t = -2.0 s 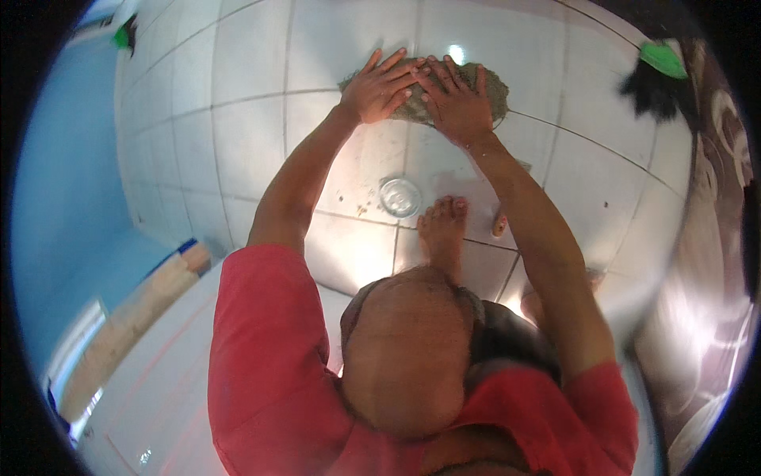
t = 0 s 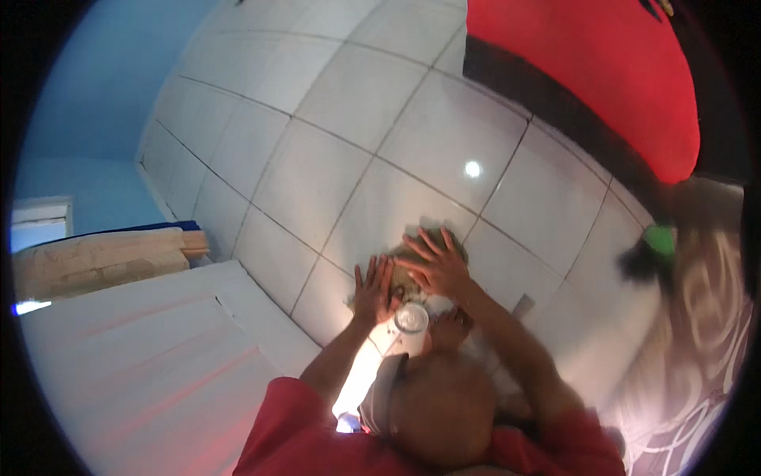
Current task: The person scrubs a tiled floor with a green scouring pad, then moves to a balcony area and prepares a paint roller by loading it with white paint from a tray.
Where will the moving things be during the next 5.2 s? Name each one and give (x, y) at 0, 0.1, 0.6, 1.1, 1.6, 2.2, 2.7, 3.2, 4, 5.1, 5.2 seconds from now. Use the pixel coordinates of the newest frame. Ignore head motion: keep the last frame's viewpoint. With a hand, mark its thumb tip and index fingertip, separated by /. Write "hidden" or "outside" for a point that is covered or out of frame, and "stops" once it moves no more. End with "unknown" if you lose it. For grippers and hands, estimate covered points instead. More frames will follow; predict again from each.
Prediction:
olive-green cleaning cloth: (410, 264) (408, 272) (410, 268) (410, 269) (409, 269) (411, 259) (414, 255) (414, 251) (416, 308) (427, 346) (427, 346)
left hand: (398, 291)/(388, 260) (400, 295)/(390, 262) (400, 293)/(389, 261) (401, 285)/(392, 252) (399, 283)/(389, 251) (399, 281)/(388, 248) (395, 279)/(386, 248) (394, 274)/(394, 248) (409, 341)/(407, 317) (406, 356)/(410, 335) unknown
right hand: (412, 275)/(399, 261) (413, 277)/(400, 263) (411, 274)/(397, 261) (413, 264)/(401, 252) (411, 266)/(401, 249) (551, 364)/(551, 364) (557, 376)/(557, 374) (535, 376)/(552, 377) (407, 326)/(407, 309) (441, 413)/(449, 412) (441, 413)/(448, 413)

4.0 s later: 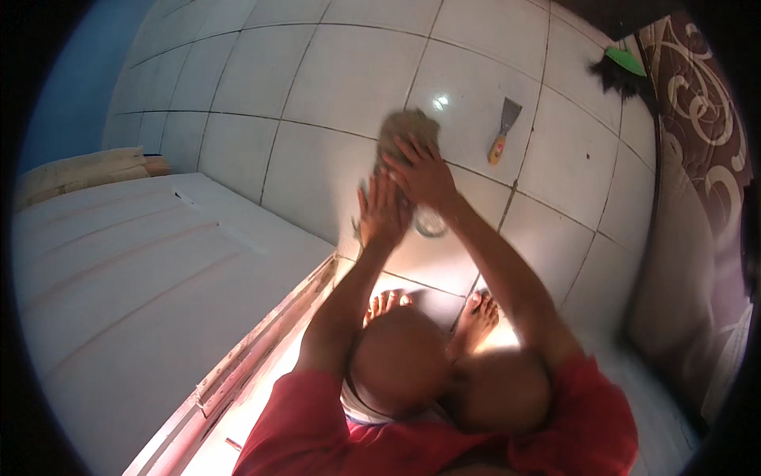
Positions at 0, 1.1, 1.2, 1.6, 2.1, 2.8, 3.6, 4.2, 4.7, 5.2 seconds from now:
olive-green cleaning cloth: (401, 155) (427, 202) (427, 202) (430, 198) (408, 196) (406, 113) (508, 148) (437, 243) (426, 216) (437, 196)
left hand: (405, 205)/(395, 173) (407, 221)/(403, 191) unknown
right hand: (396, 173)/(391, 153) (470, 299)/(479, 298) (470, 300)/(478, 299) (471, 302)/(480, 297) (480, 292)/(477, 277) (397, 86)/(394, 66) (528, 138)/(545, 121) (423, 239)/(413, 223) (434, 209)/(426, 199) (430, 215)/(412, 204)

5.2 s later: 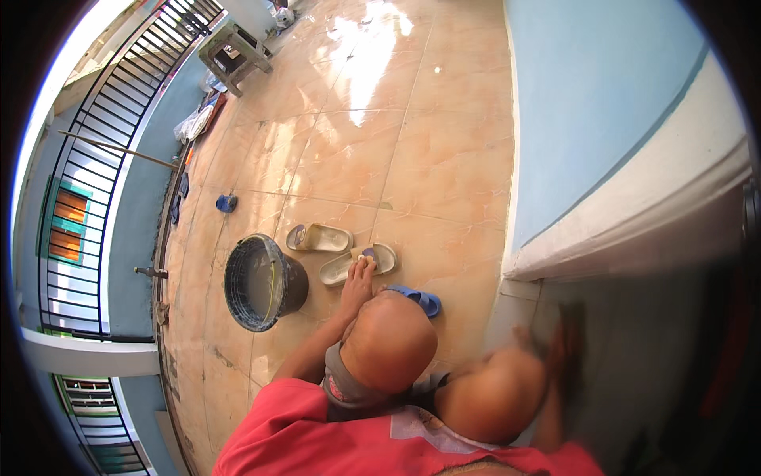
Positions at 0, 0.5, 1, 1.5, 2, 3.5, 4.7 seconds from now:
olive-green cleaning cloth: (572, 345) (542, 338) (506, 329) (572, 415) (505, 376) (476, 338) hidden
putty knife with orange handle: (615, 379) (615, 379) (615, 379) (615, 379) (446, 288) (433, 292) (374, 273)
round clear plastic lid: (529, 381) (529, 381) (529, 381) (529, 381) (529, 381) (529, 381) (375, 282)
white slide sandal: (358, 264) (357, 207) stops
blue clog: (416, 301) (440, 299) (395, 221) (384, 222) stops
left hand: (387, 288)/(377, 263) (430, 303)/(434, 281) (392, 220)/(378, 203) (430, 273)/(439, 252) (435, 290)/(445, 283) (424, 300)/(423, 290) (335, 318)/(338, 308)
right hand: (556, 342)/(563, 325) (562, 335)/(576, 326) (498, 304)/(497, 293) (588, 425)/(595, 421) (486, 368)/(505, 368) (463, 347)/(479, 336) (390, 298)/(384, 300)

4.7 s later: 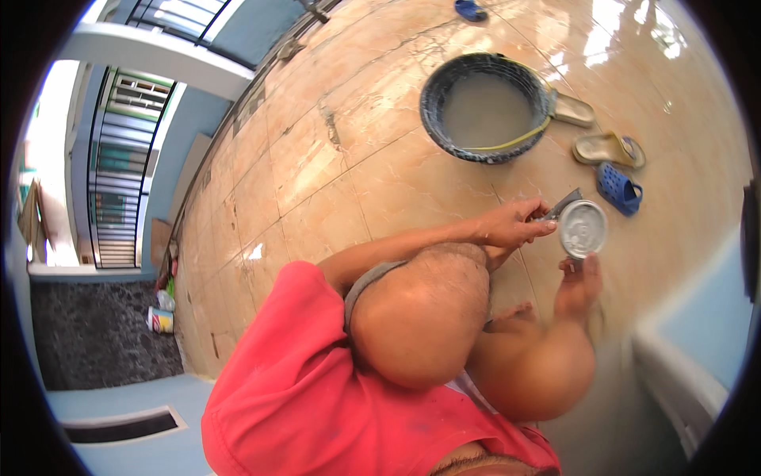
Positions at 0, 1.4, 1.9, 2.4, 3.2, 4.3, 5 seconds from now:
olive-green cleaning cloth: hidden hidden hidden (571, 338) (521, 269) (513, 213) (547, 247)
putty knife with orange handle: (559, 208) (462, 206) (417, 195) (453, 129) (574, 260) (612, 364) hidden
left hand: (548, 228)/(546, 218) (455, 218)/(456, 216) (407, 207)/(410, 205) (441, 147)/(441, 128) (531, 253)/(561, 224) (532, 196)/(532, 198) (543, 234)/(557, 232)
right hand: (591, 258)/(582, 253) outside (580, 286)/(581, 285) (558, 349)/(568, 352) (559, 240)/(548, 230) (598, 365)/(601, 372) (534, 360)/(551, 372)

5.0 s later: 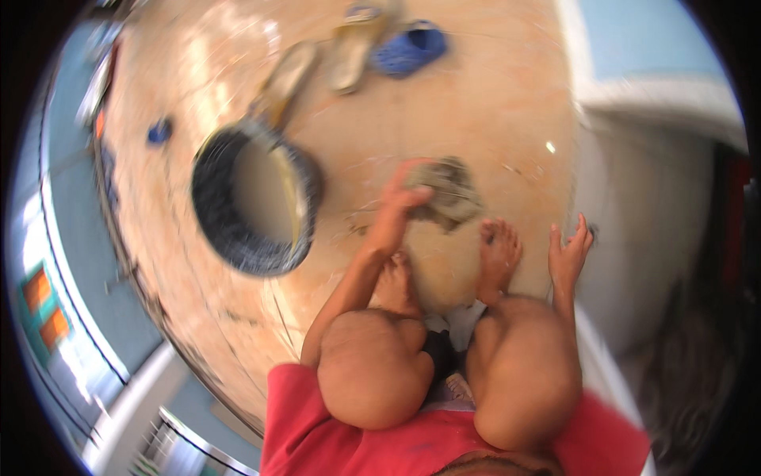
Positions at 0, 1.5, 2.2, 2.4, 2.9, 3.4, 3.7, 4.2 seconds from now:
olive-green cleaning cloth: (446, 192) hidden hidden hidden hidden outside hidden hidden
black bucket with yellow handle: (257, 199) (268, 395) (225, 455) (236, 462) outside outside (204, 467) (213, 441)
left hand: (427, 193)/(434, 163) (338, 362)/(358, 345) (271, 421)/(278, 398) (267, 418)/(276, 398) outside outside outside outside
right hand: (554, 234)/(575, 219) (234, 437)/(225, 411) outside outside outside outside outside/(187, 469) (197, 452)/(199, 443)

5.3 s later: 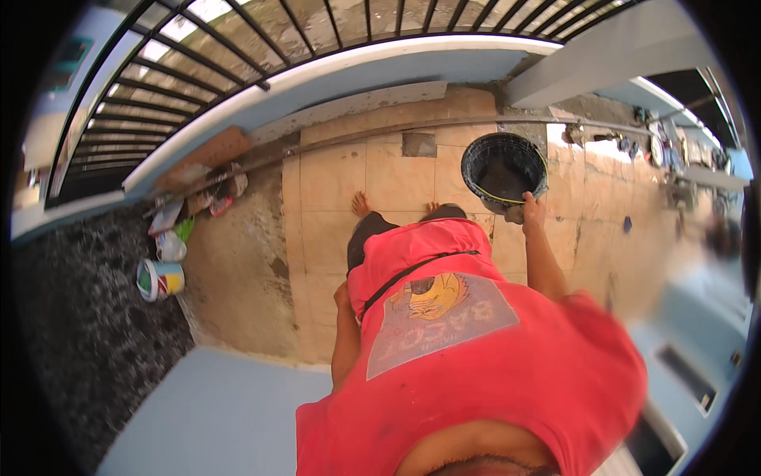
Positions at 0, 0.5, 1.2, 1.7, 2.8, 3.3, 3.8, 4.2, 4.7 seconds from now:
olive-green cleaning cloth: (516, 214) (454, 285) (481, 307) (500, 299) (573, 284) (633, 274) (636, 276) (601, 283) (599, 285)
black bucket with yellow handle: (504, 171) (465, 256) (507, 285) (524, 281) (581, 284) (642, 268) (656, 235) (662, 219) (655, 214)
left hand: (350, 277)/(348, 276) (286, 188)/(286, 188) (390, 169)/(385, 172) (469, 137)/(465, 139) (613, 167)/(601, 169) (646, 249)/(630, 247) (655, 225)/(652, 223) (662, 208)/(659, 205) (656, 202)/(652, 200)
right hand: (528, 199)/(529, 204) (470, 272)/(469, 280) (499, 308)/(490, 311) (516, 300)/(507, 300) (582, 294)/(572, 293) (639, 279)/(634, 277) (641, 281)/(634, 282) (606, 292)/(597, 289) (605, 288)/(594, 291)

